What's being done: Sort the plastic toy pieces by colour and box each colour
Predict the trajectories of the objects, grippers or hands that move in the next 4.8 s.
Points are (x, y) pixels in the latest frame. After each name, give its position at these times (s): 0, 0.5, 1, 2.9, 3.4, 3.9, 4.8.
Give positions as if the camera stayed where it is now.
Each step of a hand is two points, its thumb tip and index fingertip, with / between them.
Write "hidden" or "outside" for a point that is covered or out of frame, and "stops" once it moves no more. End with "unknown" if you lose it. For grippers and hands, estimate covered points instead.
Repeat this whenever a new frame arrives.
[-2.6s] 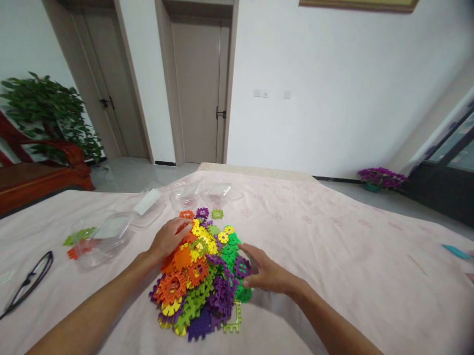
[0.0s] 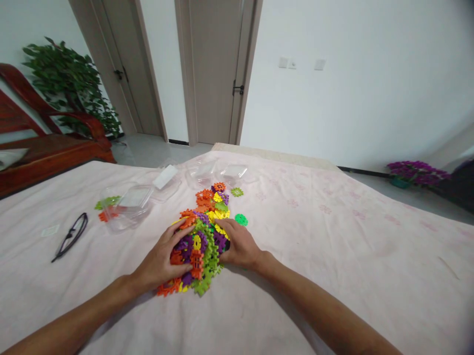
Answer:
pile of colourful plastic toy pieces: (200, 247) (210, 232) (210, 240) (209, 242) (210, 241) (213, 242) (211, 252)
left hand: (189, 264)/(194, 228) (208, 218)/(208, 197) (204, 220)/(195, 197) (209, 185)/(211, 188) (221, 183)/(219, 189) (225, 189)/(220, 191) (184, 277)/(188, 232)
right hand: (215, 259)/(214, 221) (221, 209)/(221, 191) (224, 235)/(224, 201) (228, 184)/(221, 192) (226, 186)/(220, 195) (221, 192)/(221, 186) unknown

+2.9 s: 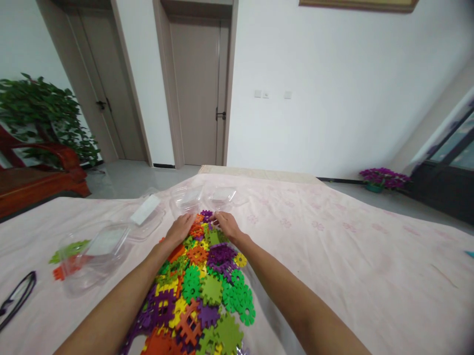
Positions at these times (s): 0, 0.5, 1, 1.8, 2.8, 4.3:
pile of colourful plastic toy pieces: (199, 286) (200, 285) (203, 286) (201, 302) (207, 300) (223, 275)
left hand: (196, 215)/(198, 217) (209, 212)/(207, 217) (214, 217)/(209, 219) (166, 348)/(172, 280) outside/(189, 280) (193, 241)/(189, 230)
right hand: (216, 212)/(210, 220) (214, 213)/(209, 223) (210, 221)/(209, 214) unknown

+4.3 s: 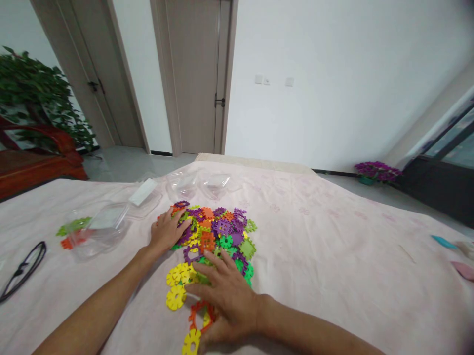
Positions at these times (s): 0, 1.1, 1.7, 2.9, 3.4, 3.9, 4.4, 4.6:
pile of colourful plastic toy pieces: (213, 247) (231, 239) (243, 236) (251, 230) stops
left hand: (188, 219)/(184, 210) (182, 283)/(184, 234) (243, 264)/(236, 228) (254, 304)/(272, 295) (224, 220)/(229, 214) (230, 211)/(230, 210) (209, 220)/(202, 210) (199, 240)/(191, 227)
right hand: (199, 344)/(188, 284) (271, 219)/(269, 213) (268, 221)/(263, 217) (278, 218)/(270, 215) (283, 216)/(277, 211) (279, 216)/(271, 213) stops

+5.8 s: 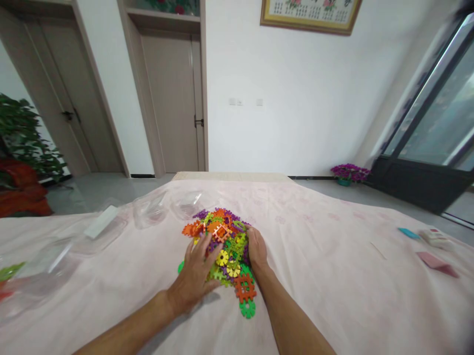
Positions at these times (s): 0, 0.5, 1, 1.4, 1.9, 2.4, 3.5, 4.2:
pile of colourful plastic toy pieces: (222, 247) (214, 239) (217, 239) (213, 246) (211, 248) (213, 251) (209, 254) (209, 255)
left hand: (222, 286)/(224, 250) (236, 262)/(240, 243) (201, 239)/(200, 225) (193, 241)/(199, 229) (187, 239)/(191, 228) (184, 240)/(191, 222) (179, 233)/(184, 227) (171, 229)/(179, 228)
right hand: (252, 229)/(244, 226) (246, 230)/(241, 226) (241, 223)/(238, 221) (227, 222)/(223, 223) (235, 223)/(230, 230) (242, 221)/(235, 222) (232, 224)/(230, 223) (236, 228)/(235, 230)

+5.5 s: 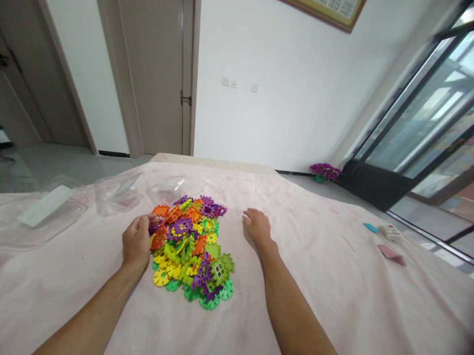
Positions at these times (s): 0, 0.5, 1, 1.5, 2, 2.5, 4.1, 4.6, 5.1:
purple plastic gear: hidden hidden (219, 214) (251, 211) (253, 211) stops
purple plastic gear: hidden hidden hidden hidden hidden (216, 213) (255, 207) stops
right hand: (247, 217)/(244, 213) (234, 217)/(232, 210) (224, 220)/(225, 219) (252, 212)/(252, 212) (244, 215)/(240, 211) (219, 218)/(218, 211) (261, 210)/(258, 207) (252, 216)/(248, 211) (219, 218)/(213, 215)

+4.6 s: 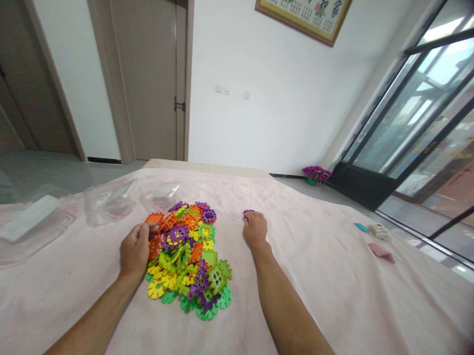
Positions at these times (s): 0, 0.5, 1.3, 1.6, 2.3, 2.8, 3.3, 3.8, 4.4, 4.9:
purple plastic snowflake disc: (210, 214) (211, 214) (242, 213) (242, 212) stops
dark purple plastic tile: hidden hidden (211, 214) (211, 214) (212, 214) (232, 210) (255, 214) (264, 219) stops
orange plastic gear: hidden hidden hidden hidden hidden (210, 219) (210, 219) (210, 219) (224, 211) (230, 217)
right hand: (248, 220)/(244, 215) (215, 224)/(210, 221) (249, 219)/(247, 215) (243, 222)/(241, 216) (219, 225)/(211, 222) (236, 216)/(232, 210) (243, 222)/(241, 218) (220, 225)/(210, 217) (227, 218)/(225, 218) (239, 219)/(243, 211)

